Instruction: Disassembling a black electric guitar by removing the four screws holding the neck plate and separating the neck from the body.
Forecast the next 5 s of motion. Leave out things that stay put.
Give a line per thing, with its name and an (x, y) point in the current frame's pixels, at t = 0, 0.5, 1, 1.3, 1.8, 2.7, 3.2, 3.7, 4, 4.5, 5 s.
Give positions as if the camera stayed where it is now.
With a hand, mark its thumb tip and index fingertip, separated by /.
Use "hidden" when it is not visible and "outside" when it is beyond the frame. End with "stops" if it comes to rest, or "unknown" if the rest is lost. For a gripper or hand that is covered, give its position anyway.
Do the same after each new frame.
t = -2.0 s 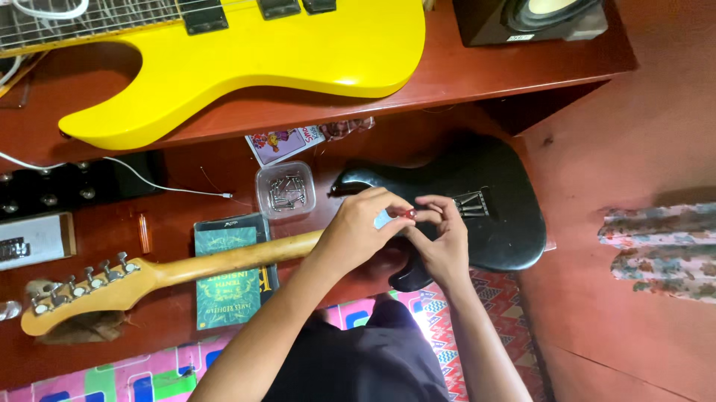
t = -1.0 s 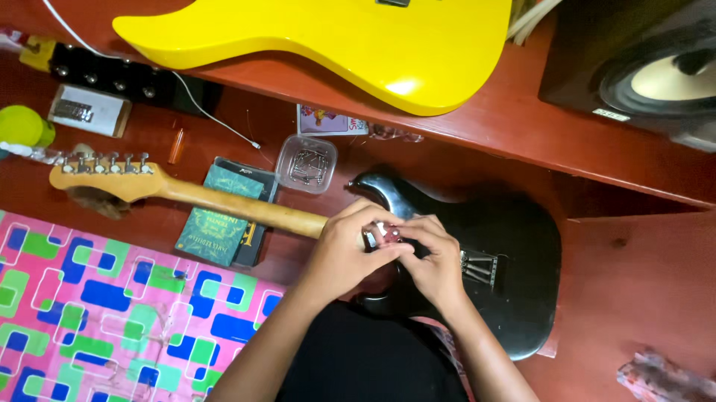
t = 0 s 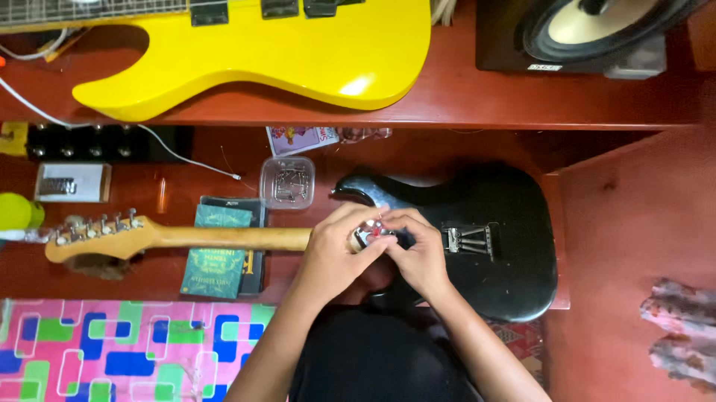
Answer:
red-handled screwdriver: (377, 232) (383, 233) (382, 229) (372, 234) (377, 223) (380, 239) (376, 242) (377, 233) (367, 241) stops
left hand: (390, 240)/(389, 215) (383, 239)/(393, 222) (384, 240)/(391, 219) (374, 240)/(373, 226) (381, 228)/(382, 215) (398, 240)/(383, 226) (402, 248)/(381, 226) (394, 245)/(380, 222) (387, 245)/(372, 234) (384, 244)/(370, 222) (381, 250)/(376, 226)
right hand: (378, 236)/(381, 228) (381, 240)/(387, 239) (377, 238)/(384, 237) (367, 244)/(362, 229) (383, 236)/(383, 224) (381, 247)/(384, 216) (379, 253)/(373, 226) (380, 246)/(376, 222) (358, 253)/(363, 234) (361, 249)/(367, 232) (368, 247)/(368, 233)

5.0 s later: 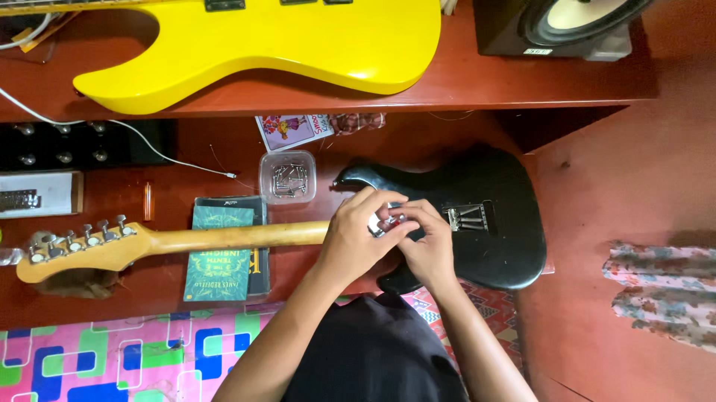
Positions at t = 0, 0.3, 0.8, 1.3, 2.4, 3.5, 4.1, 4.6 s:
red-handled screwdriver: (392, 222) (401, 226) (399, 220) (400, 217) (400, 217) (394, 219) (399, 208) (400, 195)
left hand: (412, 226)/(405, 204) (416, 229)/(407, 210) (417, 222)/(401, 214) (413, 223)/(415, 203) (411, 225)/(407, 212) (414, 227)/(396, 207) (399, 217)/(388, 204) (397, 239)/(380, 221)
right hand: (388, 229)/(389, 215) (379, 230)/(386, 220) (390, 227)/(392, 215) (393, 226)/(394, 216) (396, 229)/(397, 209) (397, 225)/(391, 208) (405, 208)/(392, 203) (398, 204)/(396, 172)

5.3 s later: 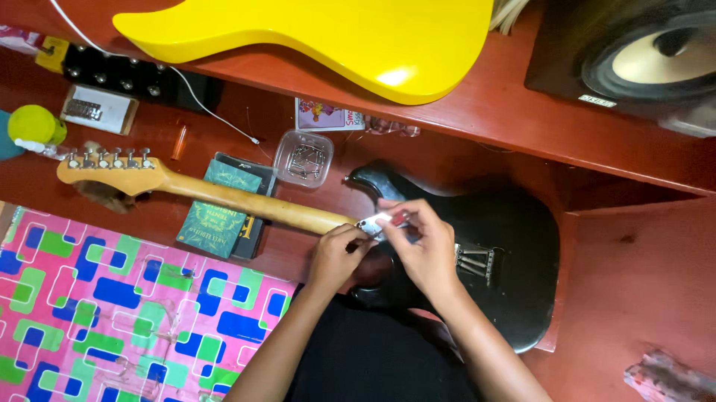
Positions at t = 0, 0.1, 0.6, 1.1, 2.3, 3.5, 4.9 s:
red-handled screwdriver: (401, 222) (391, 223) (367, 219) (375, 212) (379, 211) (398, 226) (74, 245)
chrome neck plate: (374, 226) (374, 226) (374, 226) (374, 226) (374, 226) (379, 229) (136, 119)
left hand: (373, 244)/(371, 241) (374, 245)/(371, 241) (371, 244)/(369, 239) (371, 248)/(371, 241) (372, 238)/(363, 236) (305, 189)/(300, 186) (115, 108)/(118, 99)
right hand: (379, 223)/(390, 215) (377, 227)/(379, 212) (363, 229)/(369, 199) (373, 214)/(378, 175) (380, 223)/(368, 185) (370, 226)/(396, 225) (55, 237)/(64, 239)

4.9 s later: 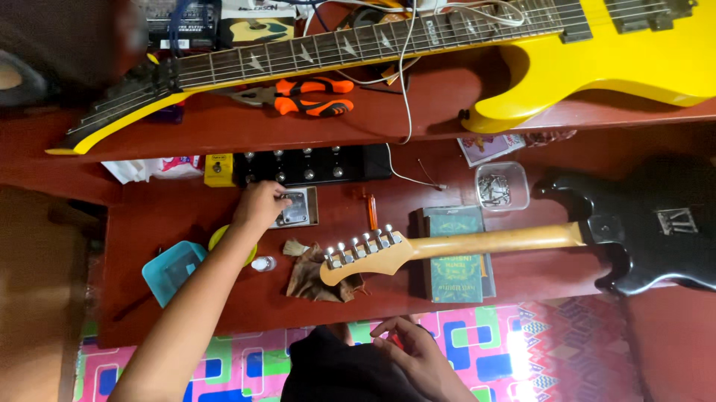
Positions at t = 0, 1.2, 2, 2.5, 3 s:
red-handled screwdriver: (396, 341) (564, 255) (554, 247) (586, 257) (618, 206)
chrome neck plate: (293, 208) (347, 209) stops
black electric guitar body: (660, 226) (660, 226) (682, 219) outside outside
left hand: (290, 202)/(285, 193) (548, 257)/(563, 236) (549, 253)/(554, 229) (577, 262)/(586, 224) (628, 215)/(610, 193)
right hand: (376, 339)/(376, 340) (621, 299)/(642, 243) (647, 295)/(642, 272) (691, 278)/(690, 256) outside

